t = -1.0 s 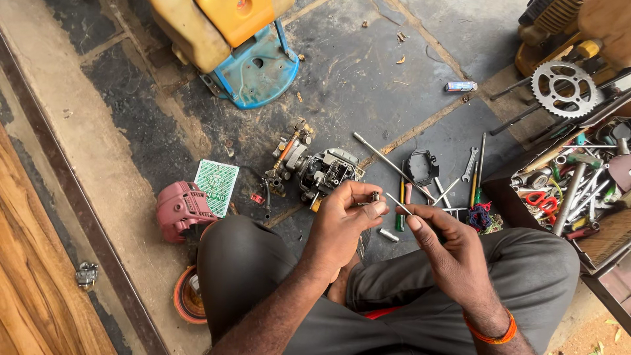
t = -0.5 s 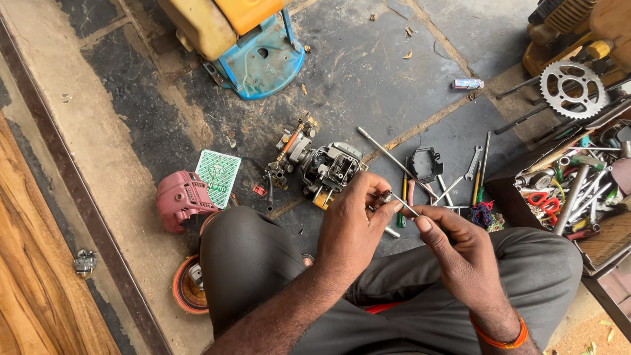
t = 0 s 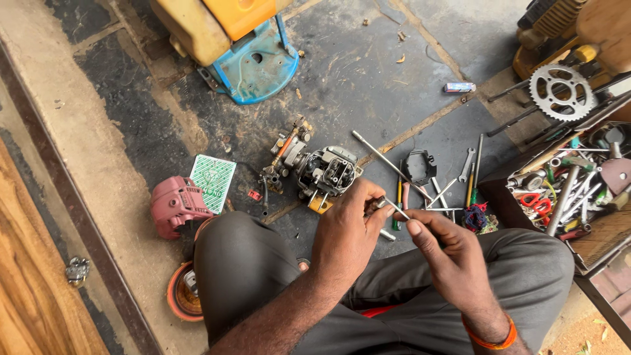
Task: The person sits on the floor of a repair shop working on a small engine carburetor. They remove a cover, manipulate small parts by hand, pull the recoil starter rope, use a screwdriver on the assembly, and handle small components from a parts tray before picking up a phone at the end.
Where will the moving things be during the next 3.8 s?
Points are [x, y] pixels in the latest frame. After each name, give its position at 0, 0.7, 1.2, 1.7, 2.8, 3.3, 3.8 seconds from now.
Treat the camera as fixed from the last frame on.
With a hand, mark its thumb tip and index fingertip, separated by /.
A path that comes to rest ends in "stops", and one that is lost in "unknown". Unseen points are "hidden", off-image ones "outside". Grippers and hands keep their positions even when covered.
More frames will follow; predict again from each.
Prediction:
thin metal rod tool: [398, 209] [379, 209] [385, 210] [392, 207] hidden hidden hidden
small metal engine part: [380, 203] [363, 201] [371, 200] [377, 198] hidden hidden hidden
left hand: [391, 208]/[378, 197] [372, 209]/[362, 189] [375, 204]/[377, 185] [385, 205]/[381, 189] [274, 287]/[267, 275] [256, 230]/[251, 220] [348, 208]/[349, 197]
right hand: [413, 228]/[403, 217] [387, 225]/[383, 218] [392, 226]/[388, 219] [401, 225]/[395, 217] unknown

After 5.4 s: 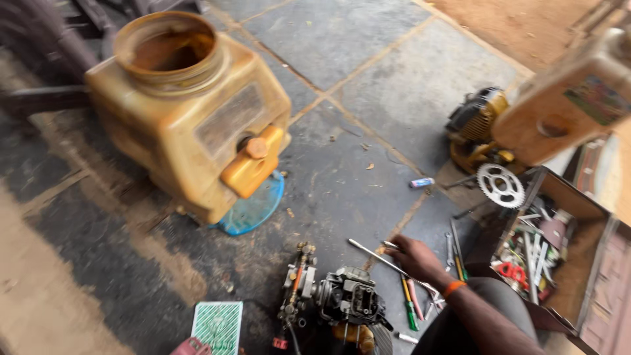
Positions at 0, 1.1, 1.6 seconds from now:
left hand: [203, 333]/[202, 331] outside outside
right hand: [388, 252]/[391, 248] [458, 252]/[455, 256] [470, 245]/[466, 250]

